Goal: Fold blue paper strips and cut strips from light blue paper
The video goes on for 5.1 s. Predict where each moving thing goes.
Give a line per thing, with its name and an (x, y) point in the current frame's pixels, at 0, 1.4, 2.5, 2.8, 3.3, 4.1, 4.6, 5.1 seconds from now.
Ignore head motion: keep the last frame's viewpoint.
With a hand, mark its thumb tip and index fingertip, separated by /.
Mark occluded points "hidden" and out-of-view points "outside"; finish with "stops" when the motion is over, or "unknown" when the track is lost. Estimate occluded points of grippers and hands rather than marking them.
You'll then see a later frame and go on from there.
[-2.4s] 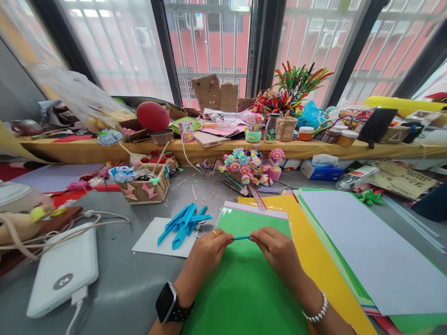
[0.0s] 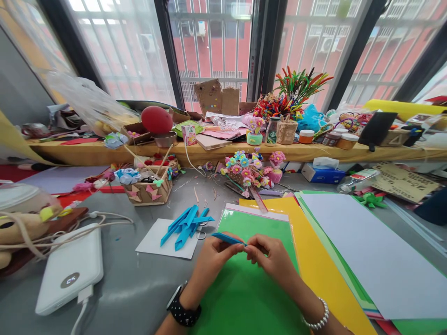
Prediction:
clear plastic pack of colored paper with green front sheet: (250, 275) (250, 275) (250, 275) (250, 275) (252, 270) (253, 274) (253, 281) (251, 285)
left hand: (244, 246)/(243, 245) (232, 232)/(232, 239) (254, 288)/(265, 276) (270, 324)/(285, 304) (266, 314)/(275, 276) (250, 244)/(253, 244) (246, 238)/(255, 248) (247, 238)/(254, 251)
right hand: (244, 247)/(246, 256) (243, 248)/(241, 252) (265, 226)/(265, 218) (259, 224)/(264, 212) (259, 224)/(265, 219) (265, 233)/(262, 229) (265, 255)/(256, 248) (259, 240)/(263, 256)

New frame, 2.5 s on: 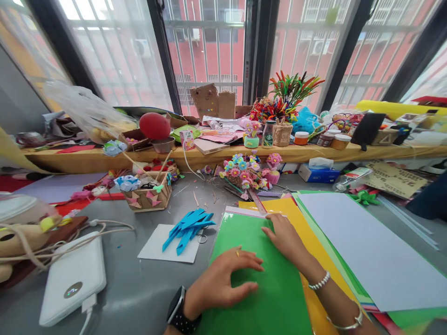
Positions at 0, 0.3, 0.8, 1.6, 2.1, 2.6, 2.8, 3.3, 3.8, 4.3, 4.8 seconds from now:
clear plastic pack of colored paper with green front sheet: (255, 276) (255, 276) (254, 271) (254, 273) (255, 279) (253, 283) (252, 283) (253, 285) (252, 285) (252, 285) (254, 282)
left hand: (256, 288)/(266, 275) (273, 321)/(286, 302) (268, 312)/(276, 275) (251, 246)/(254, 246) (247, 240)/(256, 249) (248, 240)/(255, 252) (247, 239)/(254, 252) (244, 238)/(253, 250) (243, 242)/(253, 251) (244, 245)/(255, 252) (251, 240)/(255, 255)
right hand: (265, 227)/(265, 219) (259, 225)/(263, 214) (259, 226)/(264, 221) (266, 234)/(262, 230) (265, 255)/(256, 249) (259, 241)/(264, 257) (261, 238)/(265, 255) (268, 242)/(256, 244) (258, 242)/(254, 247) (260, 248)/(262, 255) (259, 242)/(258, 252)

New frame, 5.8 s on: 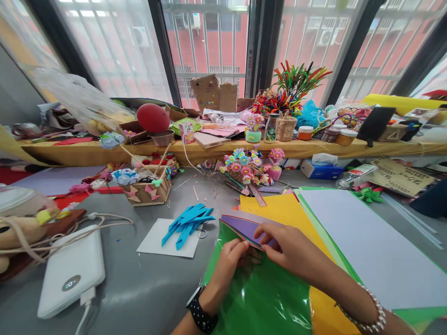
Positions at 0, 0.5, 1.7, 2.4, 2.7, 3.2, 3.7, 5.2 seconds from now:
left hand: (252, 241)/(256, 249) (252, 240)/(255, 253) (253, 252)/(258, 233) (250, 253)/(258, 235) (249, 253)/(257, 237) (254, 251)/(256, 240) (250, 251)/(254, 242) (252, 251)/(260, 235)
right hand: (268, 247)/(256, 242) (266, 249)/(246, 243) (271, 239)/(263, 241) (271, 240)/(262, 243) (270, 240)/(261, 242) (271, 235)/(263, 236) (259, 234)/(262, 246) (257, 232)/(261, 249)

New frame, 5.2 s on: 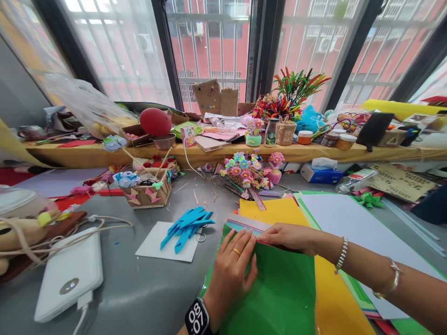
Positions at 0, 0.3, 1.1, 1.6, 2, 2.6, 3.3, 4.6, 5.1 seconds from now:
clear plastic pack of colored paper with green front sheet: (261, 283) (262, 283) (262, 283) (261, 283) (261, 284) (261, 284) (257, 276) (254, 279) (238, 274)
light blue paper sheet: (244, 229) (244, 229) (246, 230) (247, 231) (247, 230) (247, 230) (241, 214) (288, 119) (256, 184)
left hand: (251, 256)/(259, 239) (249, 256)/(258, 239) (248, 256)/(258, 240) (249, 257)/(259, 243) (250, 257)/(259, 242) (254, 258)/(260, 242) (256, 236)/(250, 221) (249, 215)/(247, 218) unknown
right hand: (256, 237)/(261, 254) (255, 236)/(260, 253) (256, 234)/(260, 253) (265, 242)/(269, 248) (267, 242)/(268, 247) (268, 242)/(269, 248) (257, 219)/(259, 222) (351, 95)/(352, 102) (324, 177)/(325, 180)

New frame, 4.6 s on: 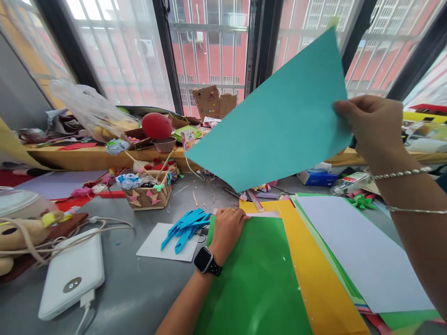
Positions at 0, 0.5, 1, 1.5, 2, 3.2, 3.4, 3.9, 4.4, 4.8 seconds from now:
clear plastic pack of colored paper with green front sheet: (251, 274) (246, 252) (241, 227) stops
light blue paper sheet: (283, 126) (254, 186) (259, 252) (272, 277) (258, 280) (256, 286) (253, 286) (251, 289) (251, 281) (254, 281)
right hand: (337, 106)/(338, 113) (316, 179)/(317, 182) (312, 231)/(326, 248) (324, 266)/(313, 229) (287, 243)/(283, 217) (255, 236)/(252, 214) (249, 255)/(245, 219) (245, 247)/(251, 214) (263, 223)/(267, 205) (260, 232)/(254, 222)

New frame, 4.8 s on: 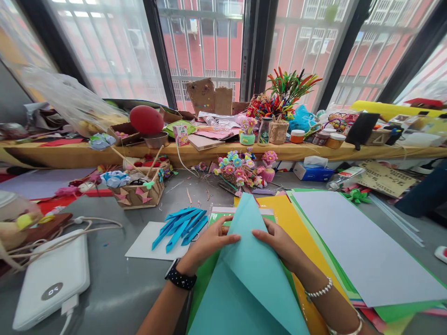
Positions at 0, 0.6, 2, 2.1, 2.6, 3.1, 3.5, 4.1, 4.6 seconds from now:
light blue paper sheet: (247, 281) (250, 281) (256, 292) (255, 292) (253, 295) (253, 294) (260, 286) (255, 247) (285, 187)
left hand: (243, 237)/(239, 220) (245, 234)/(236, 240) (255, 260)/(246, 264) (257, 256)/(247, 260) (260, 260)/(248, 259) (260, 260)/(247, 262) (263, 267)/(253, 265) (269, 192)/(262, 182) (273, 204)/(281, 185)
right hand: (254, 230)/(249, 220) (254, 228)/(251, 220) (257, 229)/(254, 224) (255, 231)/(254, 226) (256, 226)/(255, 225) (264, 217)/(259, 222) (270, 212)/(264, 212) (286, 172)/(276, 156) (304, 174)/(298, 152)

